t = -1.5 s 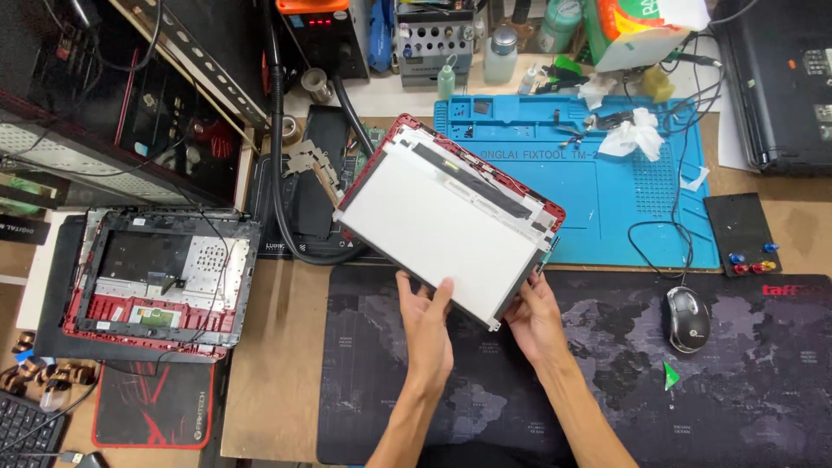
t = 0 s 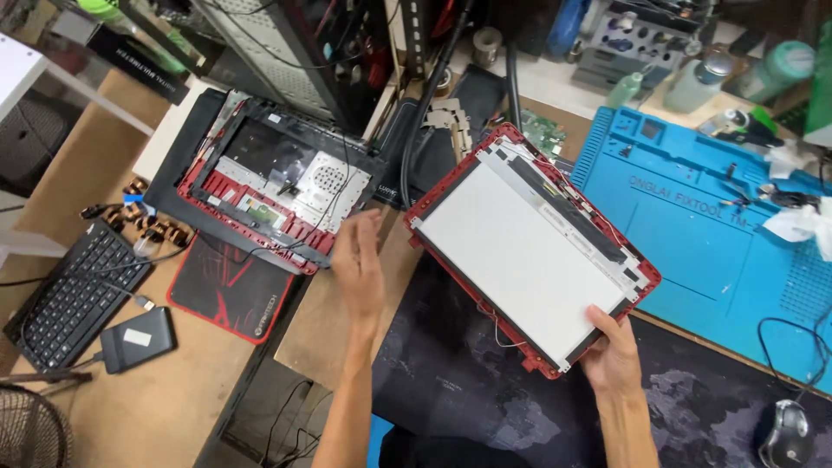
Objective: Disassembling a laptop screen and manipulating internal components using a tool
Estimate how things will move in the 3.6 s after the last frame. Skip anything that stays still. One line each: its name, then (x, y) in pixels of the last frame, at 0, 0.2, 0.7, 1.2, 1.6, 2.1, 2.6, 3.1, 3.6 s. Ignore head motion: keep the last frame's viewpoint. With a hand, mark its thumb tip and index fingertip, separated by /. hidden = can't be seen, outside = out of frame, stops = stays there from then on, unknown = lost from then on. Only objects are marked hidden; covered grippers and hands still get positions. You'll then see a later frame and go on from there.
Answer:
laptop screen panel in red lid: (530, 254) (493, 251) (305, 201) (281, 179) stops
dark tweezers: hidden hidden (422, 209) (368, 203) (365, 217) (365, 222) (599, 228) (670, 270) (675, 270)
left hand: (366, 224)/(380, 215) (289, 224)/(308, 221) (212, 203)/(196, 184) (194, 158)/(181, 144) (211, 168)/(196, 162) (215, 166)/(203, 162) (449, 221)/(459, 210) (579, 179)/(582, 170) (577, 150)/(558, 117)
right hand: (592, 308)/(596, 277) (555, 295)/(559, 267) (383, 230)/(404, 228) (352, 209)/(368, 215) (352, 230)/(366, 216) (345, 227)/(363, 236) (597, 242)/(609, 219) (672, 262)/(656, 261) (685, 262)/(658, 267)

